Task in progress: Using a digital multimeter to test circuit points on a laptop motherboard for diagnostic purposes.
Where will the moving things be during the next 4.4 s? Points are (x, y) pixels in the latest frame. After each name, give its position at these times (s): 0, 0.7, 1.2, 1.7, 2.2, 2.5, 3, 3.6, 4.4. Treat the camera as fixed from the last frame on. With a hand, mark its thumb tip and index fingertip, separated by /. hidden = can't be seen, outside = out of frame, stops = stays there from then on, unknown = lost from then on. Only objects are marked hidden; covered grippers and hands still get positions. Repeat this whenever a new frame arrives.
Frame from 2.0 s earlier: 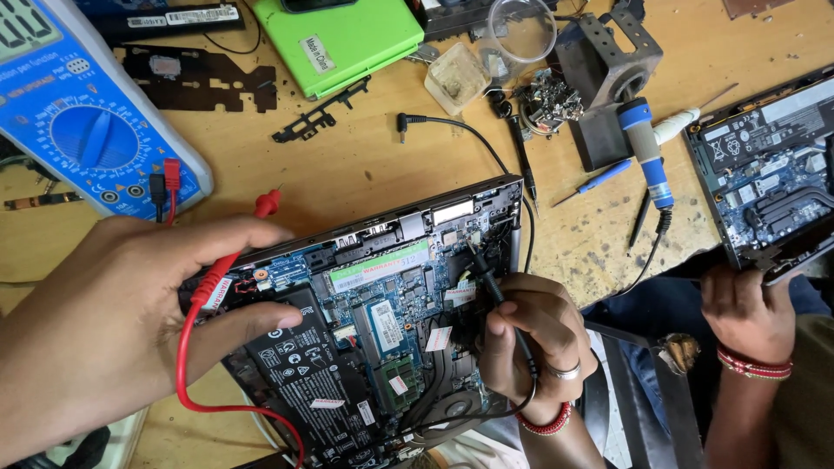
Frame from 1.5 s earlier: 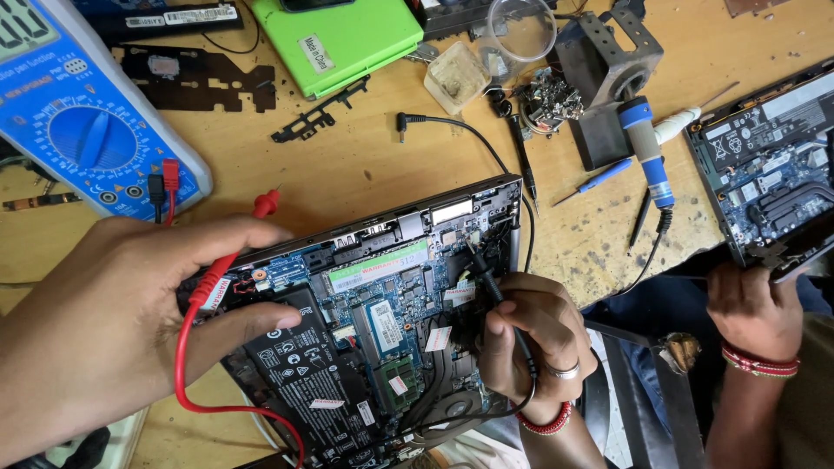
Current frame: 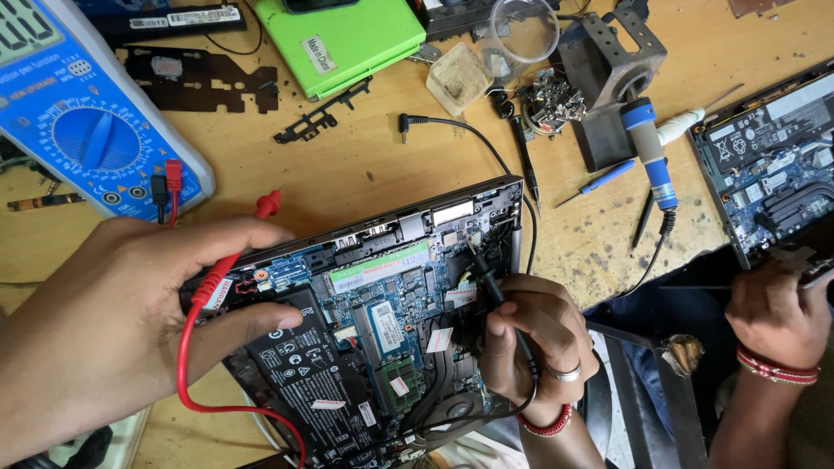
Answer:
open laptop with exposed motherboard and green label: (387, 326) (388, 325) (389, 325) (389, 324) (378, 330) (381, 333) (387, 342) (387, 342) (393, 343)
red multimeter probe: (244, 237) (244, 238) (245, 238) (245, 234) (238, 233) (238, 220) (224, 212) (230, 236) (244, 243)
black multimeter probe: (493, 285) (494, 285) (495, 280) (489, 275) (469, 272) (466, 267) (439, 258) (435, 257) (439, 268)
left hand: (296, 320)/(294, 258) (297, 324)/(293, 259) (299, 323)/(293, 256) (296, 323)/(291, 254) (269, 293)/(289, 232) (267, 269)/(290, 218) (251, 253)/(274, 223) (251, 288)/(276, 245) (277, 302)/(290, 236)
right hand: (498, 325)/(508, 314) (499, 324)/(508, 313) (498, 319)/(505, 308) (494, 315)/(503, 305) (476, 311)/(481, 297) (469, 301)/(474, 289) (443, 263)/(437, 250) (447, 261)/(433, 249) (442, 275)/(432, 260)

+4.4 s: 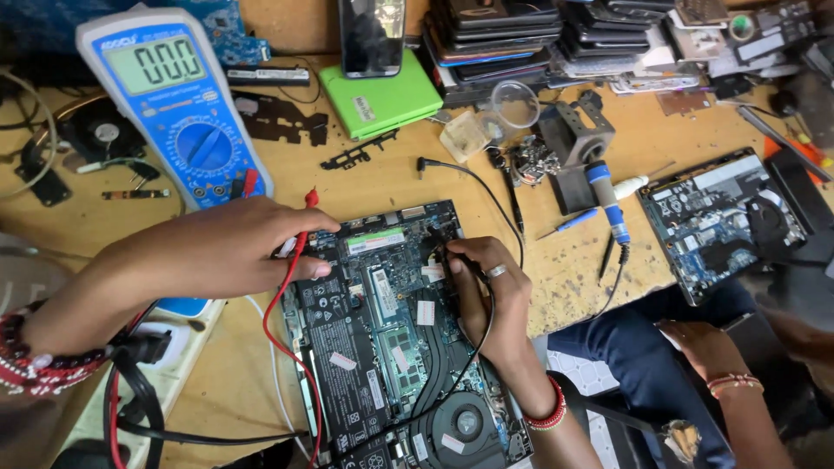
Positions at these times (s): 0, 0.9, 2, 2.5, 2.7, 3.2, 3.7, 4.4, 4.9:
red multimeter probe: (305, 228) (348, 256) (313, 245) (312, 252) (308, 255) stops
black multimeter probe: (455, 254) (369, 338) (307, 281) (305, 288) (294, 298) (291, 303) (292, 298) stops
white-handled screwdriver: (629, 186) (629, 186) (761, 129) (733, 130) (656, 148) (527, 149) (531, 150) (527, 154) (508, 151)
left hand: (328, 272)/(335, 231) (327, 330)/(370, 289) (267, 269)/(294, 297) (257, 267)/(310, 290) (245, 269)/(297, 297) (233, 279)/(286, 306) (236, 280)/(289, 302) (234, 275)/(291, 298) (230, 275)/(284, 302)
right hand: (457, 259)/(449, 248) (396, 376)/(370, 318) (739, 127)/(755, 115) (748, 127)/(745, 99) (645, 150)/(710, 114) (511, 156)/(540, 111) (516, 158)/(543, 117) (500, 162)/(533, 122) (516, 156)/(503, 128)

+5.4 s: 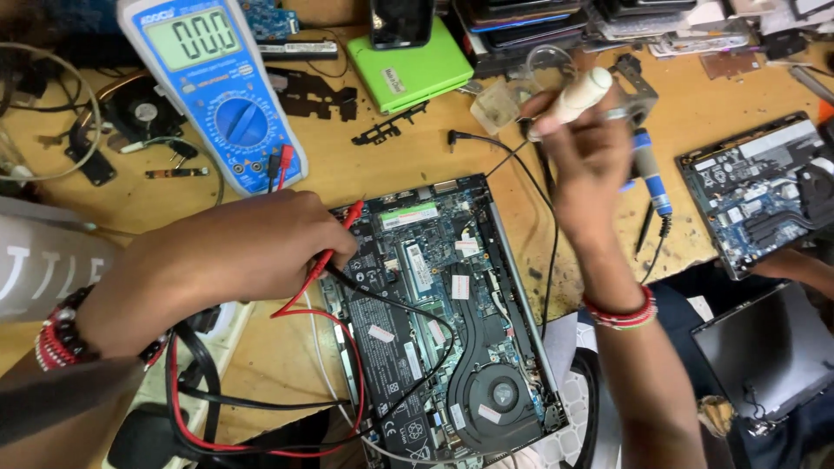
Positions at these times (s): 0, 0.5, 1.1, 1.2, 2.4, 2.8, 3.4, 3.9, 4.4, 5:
white-handled screwdriver: (573, 102) (561, 97) (568, 100) (575, 102) (686, 138) (729, 155) (616, 109) (790, 129) (562, 136) (563, 137)
left hand: (273, 248)/(325, 276) (284, 253)/(333, 274) (285, 254)/(337, 276) (284, 254)/(337, 276) (306, 252)/(335, 276) (307, 253)/(333, 275) (288, 250)/(335, 270) stops
right hand: (543, 118)/(566, 70) (498, 154)/(494, 148) (506, 156)/(503, 146) (511, 155)/(505, 139) (607, 165)/(589, 172) (627, 164)/(611, 167) (542, 148)/(555, 147) (615, 115)/(638, 114) (508, 144)/(585, 101) (516, 148)/(574, 108)

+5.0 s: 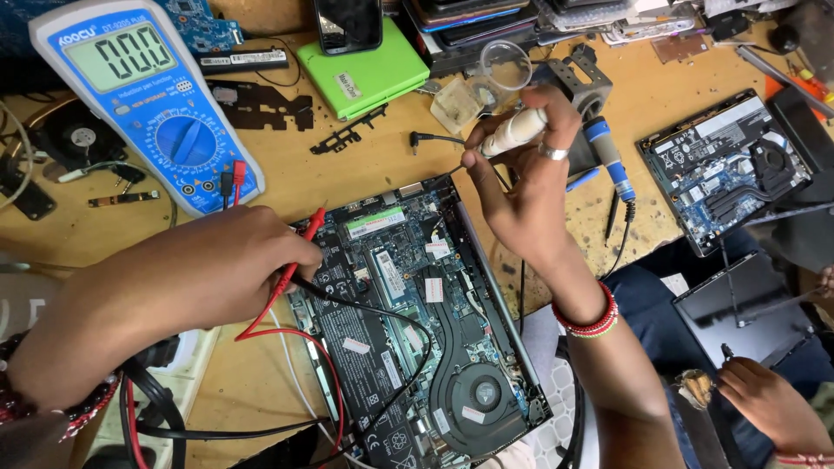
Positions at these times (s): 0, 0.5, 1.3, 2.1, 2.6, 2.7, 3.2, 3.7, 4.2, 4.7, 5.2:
white-handled screwdriver: (513, 133) (495, 116) (491, 117) (497, 121) (481, 100) (481, 96) (462, 93) (550, 107) (641, 115) (653, 115) (499, 194)
left hand: (252, 269)/(304, 284) (255, 271)/(299, 285) (256, 266)/(304, 281) (245, 268)/(310, 275) (253, 270)/(306, 281) (249, 270)/(309, 279) (257, 271)/(305, 282) (247, 266)/(309, 279) (271, 269)/(302, 285) (270, 269)/(308, 282) (240, 274)/(267, 300)
right hand: (470, 146)/(519, 104) (474, 124)/(487, 83) (473, 119)/(476, 105) (526, 114)/(505, 98) (439, 148)/(440, 134) (430, 162)/(427, 150) (427, 172)/(429, 152) (468, 164)/(465, 155) (576, 157)/(566, 157) (582, 155)/(573, 156) (415, 185)/(440, 145)

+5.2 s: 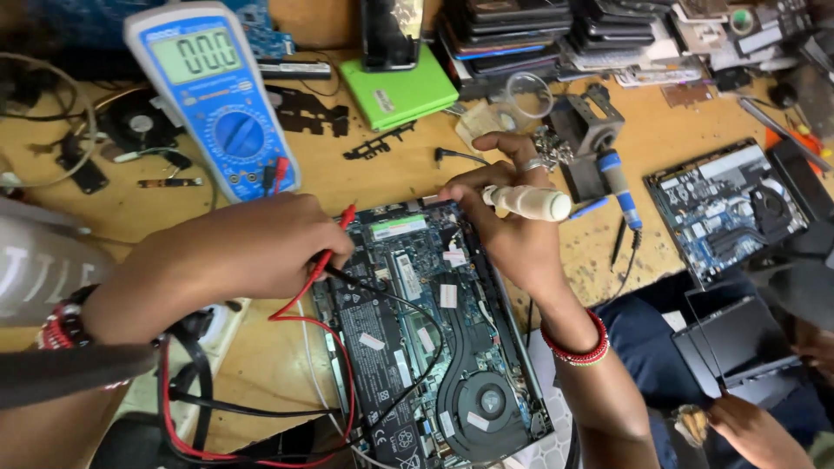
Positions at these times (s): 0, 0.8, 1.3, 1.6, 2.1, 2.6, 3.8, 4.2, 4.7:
white-handled screwdriver: (528, 202) (471, 165) (465, 164) (467, 165) (437, 158) (428, 163) (414, 131) (431, 136) (510, 118)
left hand: (282, 256)/(303, 283) (283, 255)/(305, 283) (283, 254)/(306, 283) (292, 257)/(308, 280) (285, 251)/(330, 271) (281, 249)/(319, 274) (282, 250)/(311, 276) (283, 248)/(324, 273) (283, 253)/(314, 276)
right hand: (452, 188)/(478, 154) (401, 182)/(533, 110) (428, 177)/(475, 112) (428, 178)/(461, 121) (409, 175)/(443, 123) (438, 181)/(430, 154) (391, 194)/(380, 179) (395, 194)/(390, 178) (442, 179)/(437, 173)

